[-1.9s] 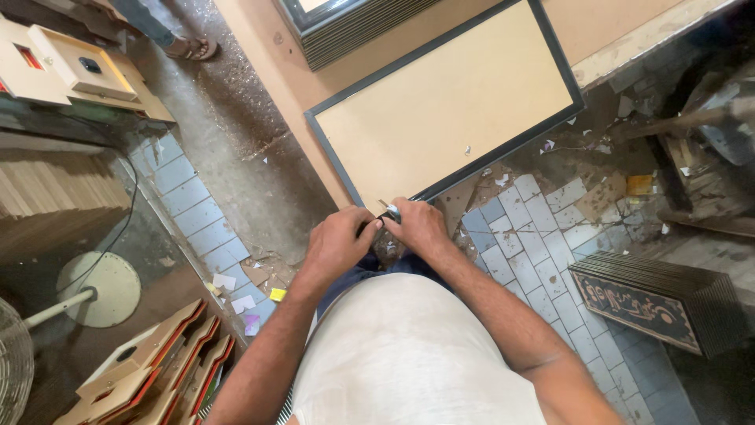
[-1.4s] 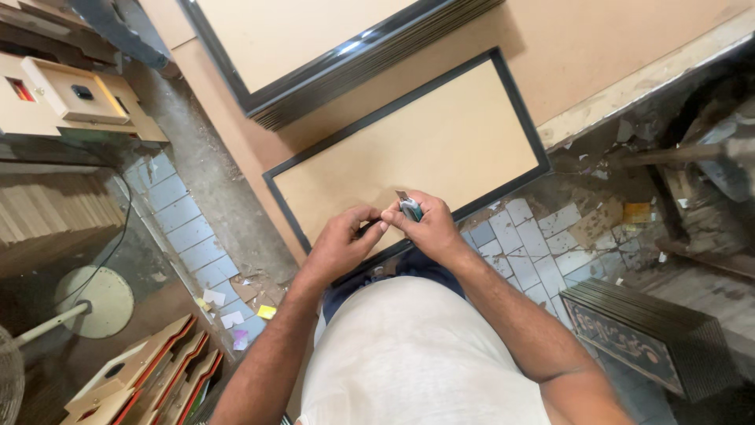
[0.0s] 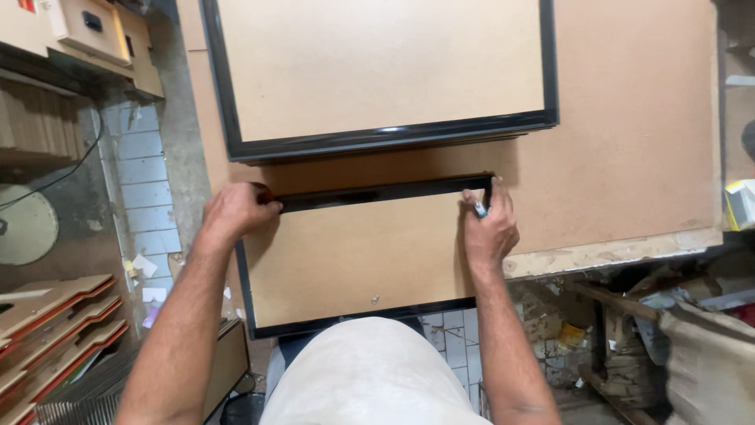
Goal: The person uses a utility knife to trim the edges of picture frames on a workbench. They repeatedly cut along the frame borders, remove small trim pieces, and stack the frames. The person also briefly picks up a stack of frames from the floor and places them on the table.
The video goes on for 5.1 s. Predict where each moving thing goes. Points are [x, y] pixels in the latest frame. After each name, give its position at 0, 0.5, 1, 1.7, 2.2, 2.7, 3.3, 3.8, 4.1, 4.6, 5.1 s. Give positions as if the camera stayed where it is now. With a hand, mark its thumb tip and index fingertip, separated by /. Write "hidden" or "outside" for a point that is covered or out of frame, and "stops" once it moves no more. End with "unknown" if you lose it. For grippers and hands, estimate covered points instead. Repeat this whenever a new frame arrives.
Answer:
teal utility knife: [479, 209] [464, 218] [467, 217] [289, 253] [273, 235] [243, 227] [259, 195] [271, 261] [268, 291] [249, 216] [247, 212]
black tape roll: [262, 198] [207, 227] [216, 211] [219, 205] [223, 207] [224, 206] [219, 215] [231, 324] [245, 341] [292, 362] [297, 357]
left hand: [278, 207]/[265, 196] [227, 232]/[232, 221] [227, 215]/[230, 211] [232, 214]/[232, 216] [233, 212]/[235, 211] [233, 206]/[238, 205] [220, 224]/[220, 222] [235, 308]/[231, 302] [249, 328]/[248, 318] [293, 350]/[295, 343] [298, 344]/[300, 336]
right hand: [459, 195]/[495, 184] [431, 217]/[487, 182] [433, 216]/[486, 183] [252, 258]/[312, 193] [248, 235]/[271, 233] [233, 232]/[252, 228] [232, 209]/[272, 202] [254, 275]/[258, 269] [257, 312]/[264, 306] [241, 229]/[243, 217] [241, 229]/[243, 210]

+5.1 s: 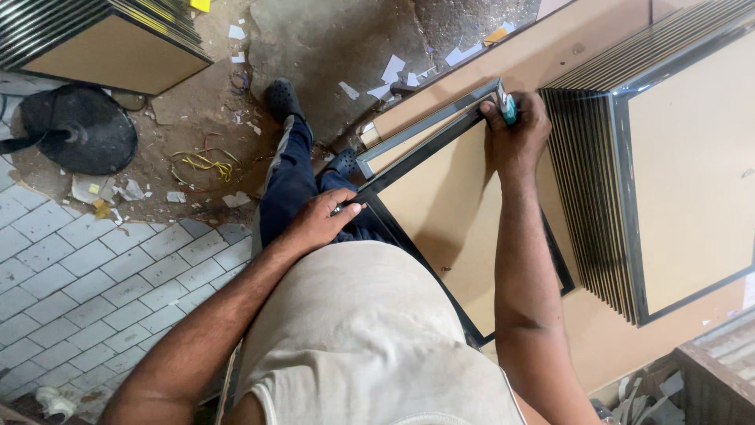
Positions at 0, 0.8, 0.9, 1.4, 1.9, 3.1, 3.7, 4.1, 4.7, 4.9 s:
teal utility knife: [507, 107] [393, 190] [408, 185] [379, 204] [393, 225] outside [649, 323] [650, 326] [479, 270] [454, 240]
black tape roll: [339, 209] [339, 202] [338, 202] [343, 195] [346, 193] [444, 164] [615, 77] [624, 81] [371, 162] [373, 210]
black-edged picture frame: [466, 224] [466, 224] [466, 224] [466, 224] [466, 224] [590, 313] [712, 207] [720, 213] [706, 189] [706, 189]
left hand: [359, 207]/[357, 200] [362, 202]/[361, 197] [360, 200]/[358, 199] [366, 193]/[365, 191] [362, 193]/[353, 202] [452, 184]/[454, 151] [591, 121]/[619, 71] [596, 105]/[639, 75] [382, 165]/[379, 161] [394, 211]/[393, 203]
right hand: [481, 105]/[505, 101] [377, 192]/[401, 186] [397, 190]/[405, 182] [378, 216]/[392, 210] [382, 229]/[399, 227] outside/[563, 415] [625, 312]/[654, 321] [639, 318]/[637, 323] [467, 261]/[473, 252] [427, 242]/[437, 224]

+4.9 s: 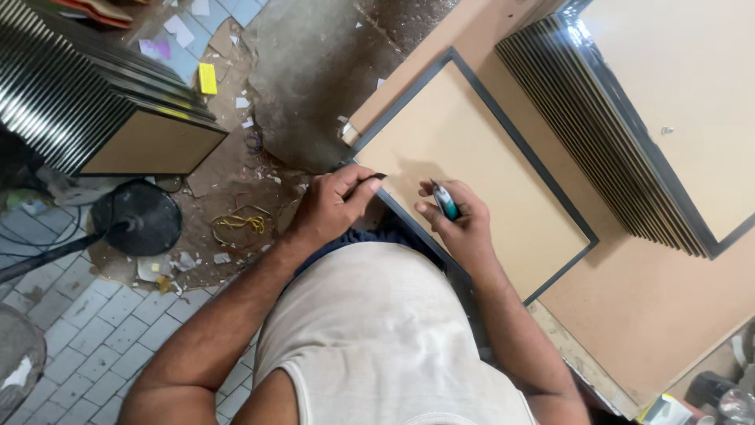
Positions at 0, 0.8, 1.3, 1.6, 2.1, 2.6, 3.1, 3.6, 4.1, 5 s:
teal utility knife: [445, 202] [481, 68] [470, 52] [477, 43] [474, 44] [365, 145] [364, 169] [419, 197] [486, 274] [511, 330]
black tape roll: [355, 189] [338, 194] [331, 179] [330, 177] [331, 174] [328, 172] [330, 169] [351, 176] [443, 251] [380, 180]
left hand: [374, 184]/[373, 180] [357, 188]/[346, 184] [350, 166]/[346, 171] [349, 164]/[344, 169] [350, 161]/[340, 166] [350, 159]/[343, 160] [348, 157]/[344, 159] [361, 175]/[356, 170] [459, 263]/[456, 251] [393, 200]/[383, 189]
right hand: [419, 209]/[424, 192] [456, 65]/[469, 71] [445, 50]/[461, 52] [445, 47]/[471, 37] [448, 45]/[474, 49] [351, 154]/[373, 145] [362, 178]/[382, 182] [392, 201]/[404, 203] [466, 263]/[467, 267] [508, 314]/[510, 320]

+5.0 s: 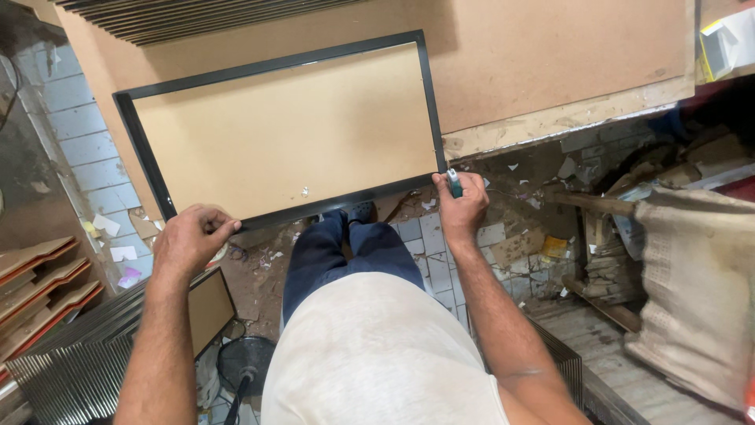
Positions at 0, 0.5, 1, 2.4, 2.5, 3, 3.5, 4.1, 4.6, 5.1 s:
teal utility knife: [454, 184] [467, 176] [354, 227] [180, 278] [162, 282] [189, 253] [194, 238] [227, 194] [420, 88] [434, 45]
black tape roll: [212, 228] [222, 224] [230, 221] [161, 236] [160, 236] [160, 238] [162, 236] [156, 205] [174, 120] [169, 81]
left hand: [239, 226]/[229, 227] [243, 225]/[230, 227] [241, 219]/[236, 219] [176, 240]/[177, 238] [176, 240]/[179, 238] [173, 240]/[180, 236] [173, 239]/[180, 236] [174, 207]/[180, 198] [207, 122]/[207, 118] [190, 82]/[187, 82]
right hand: [435, 177]/[446, 178] [443, 172]/[462, 171] [368, 222]/[381, 187] [212, 268]/[184, 230] [181, 276]/[169, 239] [180, 257]/[201, 262] [173, 242]/[205, 246] [206, 196]/[207, 190] [399, 77]/[407, 84] [419, 42]/[431, 45]

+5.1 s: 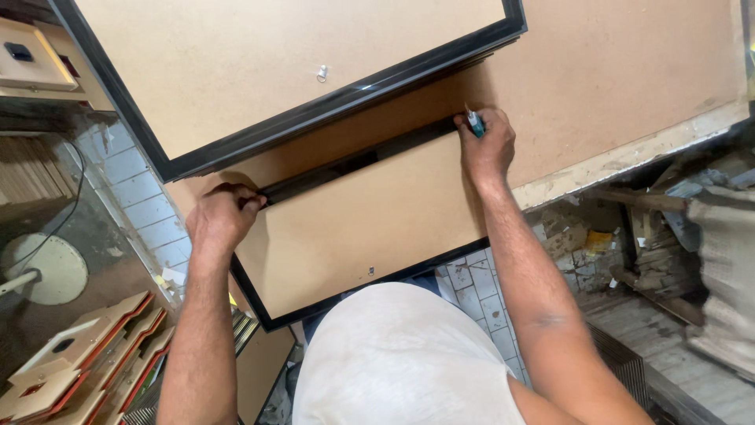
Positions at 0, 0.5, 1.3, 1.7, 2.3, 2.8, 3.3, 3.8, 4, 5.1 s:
teal utility knife: [475, 124] [470, 131] [415, 180] [412, 181] [244, 266] [243, 233] [215, 230] [223, 240] [224, 242] [570, 334]
black tape roll: [244, 202] [256, 194] [191, 228] [197, 219] [197, 217] [202, 216] [198, 215] [195, 216] [240, 224] [483, 271]
left hand: [262, 199]/[257, 196] [265, 199]/[246, 196] [202, 229]/[203, 224] [203, 222]/[206, 216] [208, 218]/[204, 215] [208, 217]/[211, 212] [201, 217]/[207, 213] [201, 215]/[204, 210] [200, 225]/[194, 223] [493, 282]/[491, 271]
right hand: [460, 122]/[472, 124] [451, 123]/[479, 114] [381, 193]/[436, 135] [376, 193]/[435, 131] [225, 291]/[255, 207] [221, 243]/[239, 236] [207, 237]/[232, 239] [216, 247]/[237, 249] [214, 245]/[234, 246] [554, 343]/[554, 319]

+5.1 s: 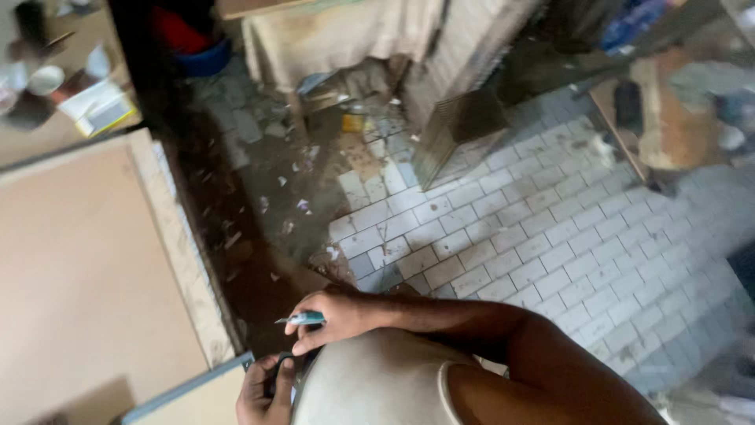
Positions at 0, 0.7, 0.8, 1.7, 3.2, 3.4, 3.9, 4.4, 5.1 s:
teal utility knife: [307, 319] [250, 266] [232, 258] [170, 345] outside outside [238, 358] [249, 349] [200, 351]
black tape roll: [276, 378] [228, 313] [225, 317] [212, 366] [276, 357] [280, 354] [279, 353] [281, 353] [269, 341]
left hand: [288, 364]/[281, 361] [242, 298]/[235, 297] [237, 297]/[230, 298] [205, 353]/[175, 371] [254, 363]/[263, 352] [257, 359]/[268, 347] [256, 357]/[267, 350] [260, 363]/[265, 355] [238, 376]/[236, 364]
right hand: [302, 353]/[296, 331] [239, 287]/[241, 273] [227, 274]/[227, 260] [181, 366]/[175, 357] outside outside [255, 363]/[232, 356] [252, 344]/[242, 342] [213, 376]/[214, 365]

